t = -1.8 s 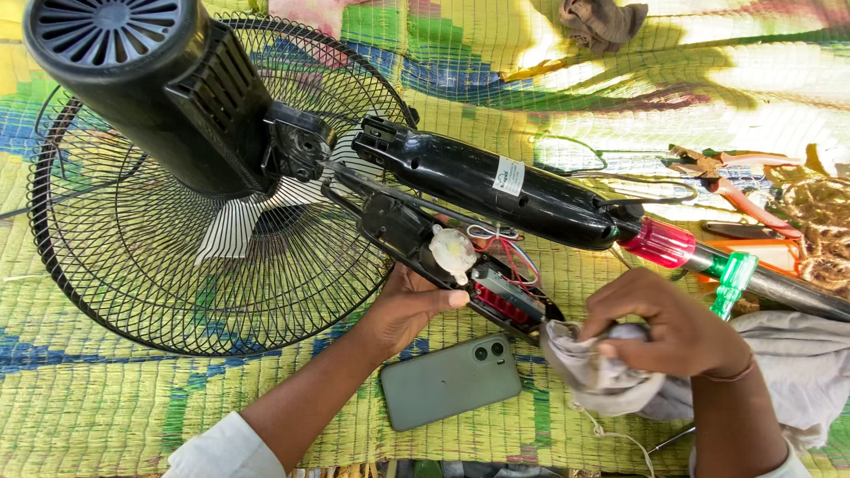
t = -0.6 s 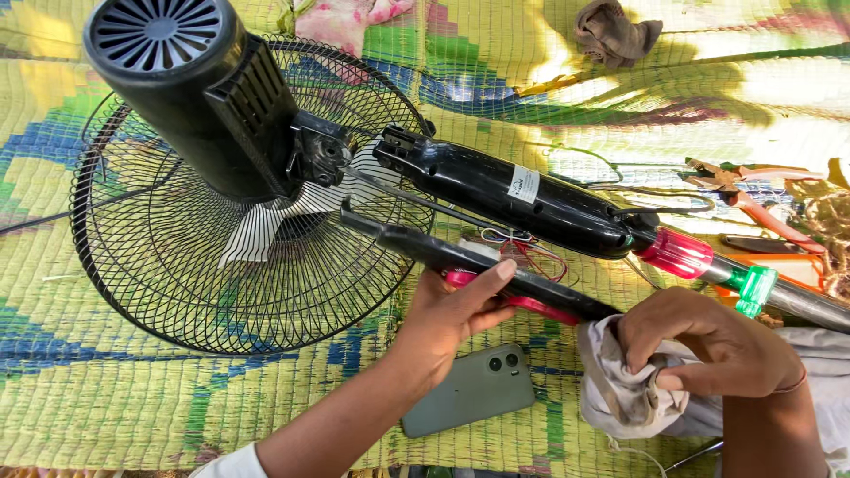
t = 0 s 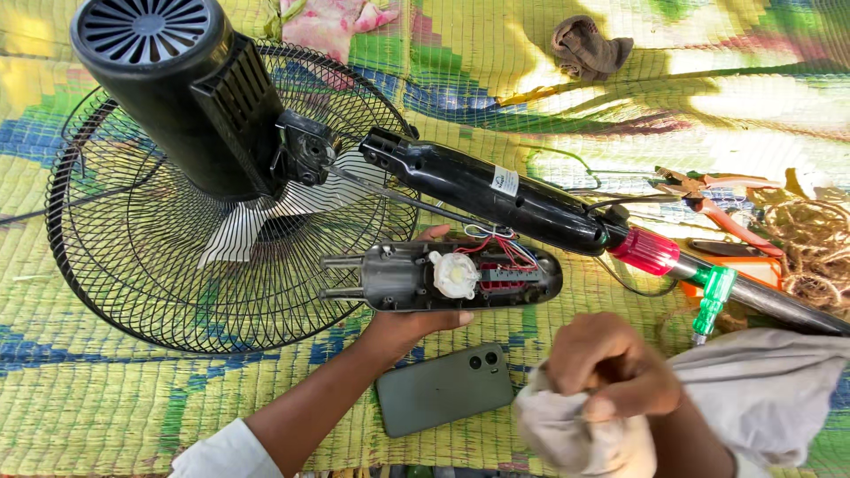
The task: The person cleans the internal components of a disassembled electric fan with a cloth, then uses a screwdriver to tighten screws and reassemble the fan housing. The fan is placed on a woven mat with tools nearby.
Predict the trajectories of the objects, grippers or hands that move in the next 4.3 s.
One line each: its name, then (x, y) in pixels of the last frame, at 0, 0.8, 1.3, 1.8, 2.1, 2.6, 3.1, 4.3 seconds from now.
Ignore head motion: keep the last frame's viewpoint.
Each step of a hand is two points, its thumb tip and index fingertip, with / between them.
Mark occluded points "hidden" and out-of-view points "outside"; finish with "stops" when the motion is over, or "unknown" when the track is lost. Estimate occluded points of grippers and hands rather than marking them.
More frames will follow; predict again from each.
black switch panel with wires and white timer: (452, 276) (451, 269) (410, 285) (502, 262) (500, 255) (455, 271) (464, 266) (462, 266)
large light grey cloth: (724, 392) (614, 369) (633, 369) (616, 369) (620, 366) (630, 370) (632, 369) (608, 359)
left hand: (467, 322)/(447, 234) (460, 291)/(454, 232) (458, 291)/(446, 235) (475, 305)/(464, 245) (469, 306)/(458, 246) (457, 303)/(450, 267) (464, 304)/(457, 253) (467, 303)/(437, 218)
right hand: (598, 414)/(578, 405) (418, 356)/(397, 307) (454, 329)/(439, 279) (435, 336)/(436, 265) (443, 320)/(431, 282) (440, 309)/(446, 295) (414, 327)/(403, 298) (659, 279)/(629, 293)

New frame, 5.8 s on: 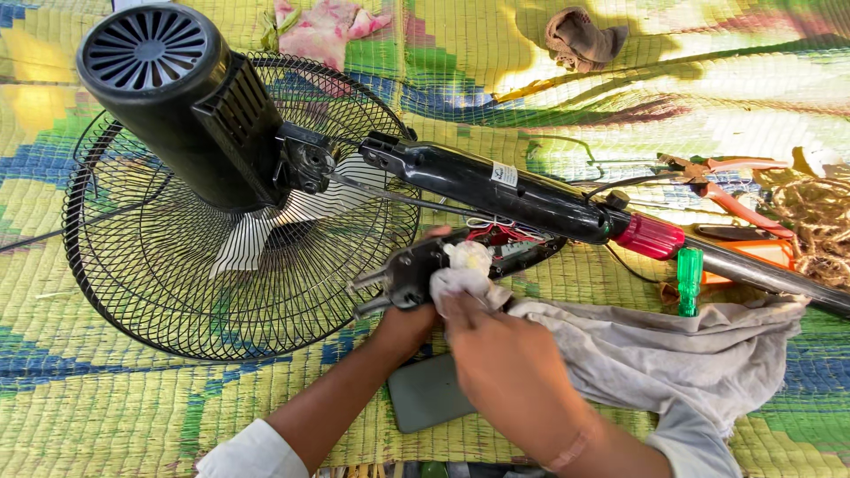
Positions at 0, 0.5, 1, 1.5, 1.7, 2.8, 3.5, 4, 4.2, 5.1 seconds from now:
large light grey cloth: (651, 349) (703, 353) (669, 357) (669, 357) (669, 357) (630, 364) (656, 355) (672, 356) (680, 353) (716, 340)
left hand: (457, 269)/(450, 230) (467, 288)/(450, 220) (475, 297)/(458, 229) (475, 297)/(460, 227) (474, 296)/(457, 227) (474, 290)/(455, 223) (469, 294)/(451, 228) (468, 296)/(456, 231) (466, 292)/(450, 226) (473, 289)/(453, 218)
right hand: (474, 350)/(462, 308) (499, 331)/(499, 326) (471, 291)/(471, 241) (482, 303)/(462, 265) (514, 305)/(495, 262) (540, 344)/(548, 326) (475, 312)/(470, 287) (500, 319)/(486, 285) (542, 327)/(545, 319) (552, 281)/(551, 250)

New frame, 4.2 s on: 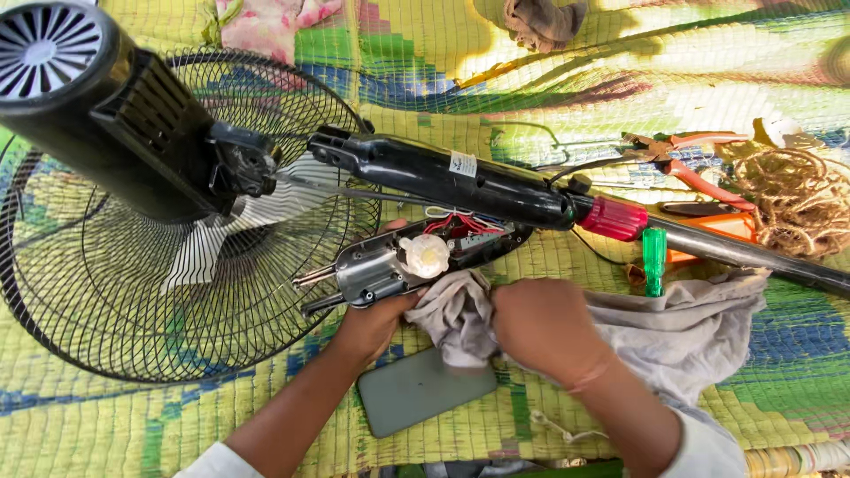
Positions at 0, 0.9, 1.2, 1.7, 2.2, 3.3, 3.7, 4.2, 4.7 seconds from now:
large light grey cloth: (637, 332) (667, 317) (677, 319) (694, 325) (698, 324) (694, 319) (675, 328) stops
left hand: (427, 294)/(405, 228) (433, 290)/(407, 219) (435, 296)/(417, 230) (395, 296)/(402, 251) (437, 283)/(439, 261) (437, 287)/(443, 271) (437, 285)/(440, 263) stops
right hand: (506, 320)/(510, 312) (510, 274)/(506, 242) (510, 279)/(506, 258) (558, 266)/(553, 246) (561, 265)/(555, 248) (566, 302)/(546, 283) (547, 309)/(540, 277) (539, 306)/(530, 292) (541, 296)/(530, 285)

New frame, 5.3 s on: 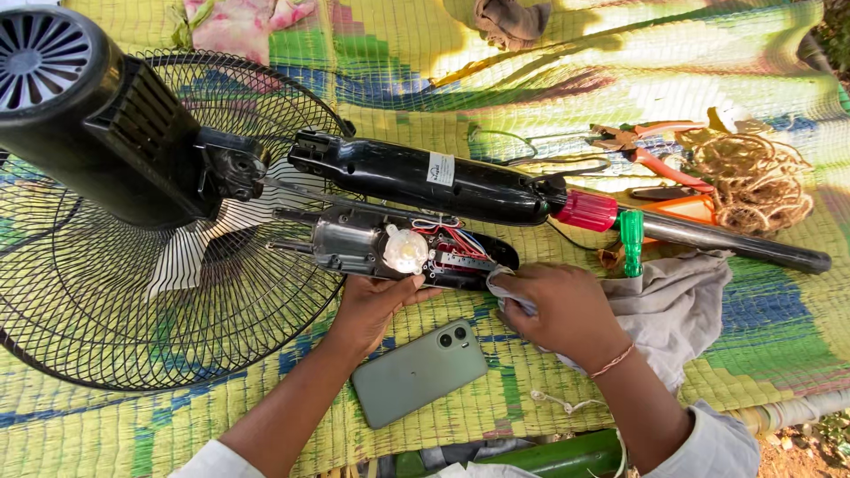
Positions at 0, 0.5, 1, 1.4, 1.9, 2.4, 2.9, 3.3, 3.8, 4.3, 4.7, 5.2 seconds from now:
black switch panel with wires and white timer: (405, 250) (402, 252) (404, 254) (402, 253) (402, 250) (403, 250) (406, 252) (402, 249) (401, 255) (398, 266) (400, 275) (394, 276)
large light grey cloth: (648, 309) (634, 313) (645, 306) (642, 310) (648, 304) (629, 308) (647, 304) (592, 307) stops
black fan stand with red collar and pole: (526, 198) (526, 198) (526, 198) (526, 198) (526, 198) (526, 198) (526, 198) (526, 198) (526, 198) (512, 181) (527, 207) (521, 209)
left hand: (413, 280)/(418, 261) (412, 282)/(410, 256) (413, 281)/(414, 259) (412, 280)/(414, 262) (410, 280)/(412, 261) (408, 278)/(410, 257) (412, 279)/(412, 262) (415, 284)/(414, 251) (421, 294)/(409, 249) (426, 298)/(410, 255) (420, 312)/(404, 261) (402, 300)/(394, 264)
right hand: (507, 303)/(494, 283) (489, 302)/(476, 280) (502, 295)/(501, 289) (487, 306)/(467, 276) (497, 302)/(486, 283) (461, 305)/(439, 267) (490, 293)/(478, 277) (577, 259)/(603, 283) (530, 256)/(527, 237) (519, 212)/(513, 153) (546, 216)/(536, 174) (531, 209)/(523, 176)

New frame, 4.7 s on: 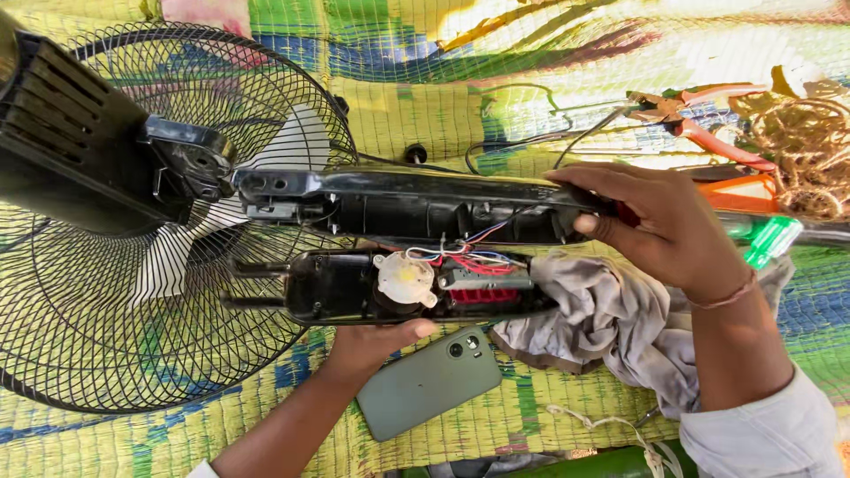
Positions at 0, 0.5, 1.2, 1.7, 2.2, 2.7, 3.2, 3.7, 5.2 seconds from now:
green-handled screwdriver: (768, 246) (768, 246) (770, 263) outside (707, 361) (683, 355) (687, 344) (707, 341) (606, 375)
left hand: (430, 326)/(411, 267) (410, 311)/(401, 269) (410, 300)/(396, 254) (407, 299)/(392, 250) (408, 300)/(392, 251) (410, 302)/(398, 251) (410, 301)/(399, 253) (410, 299)/(398, 250) (415, 299)/(405, 254)
right hand: (574, 224)/(562, 173) (557, 215)/(546, 173) (703, 277)/(717, 268) outside (689, 356)/(770, 383) (668, 342)/(735, 363) (662, 328)/(728, 346) (699, 328)/(777, 348) (600, 342)/(641, 368)

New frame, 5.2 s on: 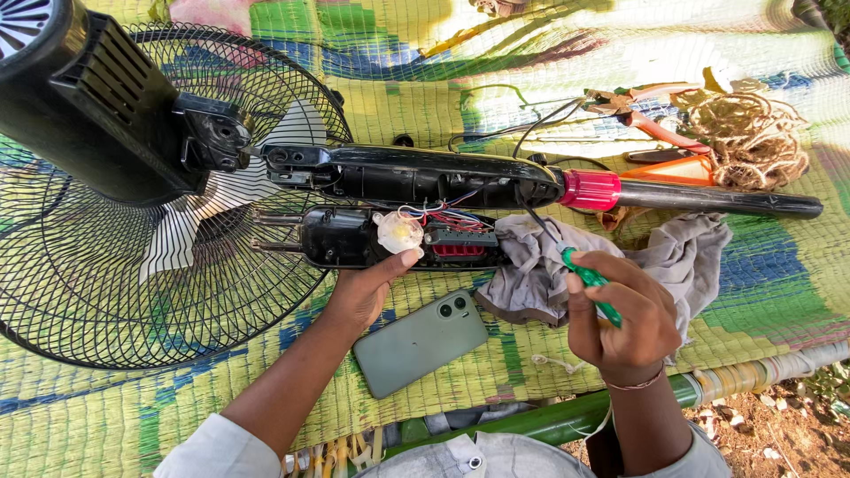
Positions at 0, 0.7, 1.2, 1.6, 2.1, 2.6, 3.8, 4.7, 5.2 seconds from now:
green-handled screwdriver: (576, 266) (543, 262) (554, 257) (532, 268) (535, 252) (587, 257) (580, 242) (586, 239) (612, 236)
right hand: (574, 273)/(607, 285) (542, 280)/(569, 296) (551, 276)/(576, 297) (537, 288)/(564, 309) (532, 275)/(561, 288) (591, 268)/(630, 272) (587, 251)/(626, 252) (597, 247)/(637, 243) (628, 239)/(667, 241)

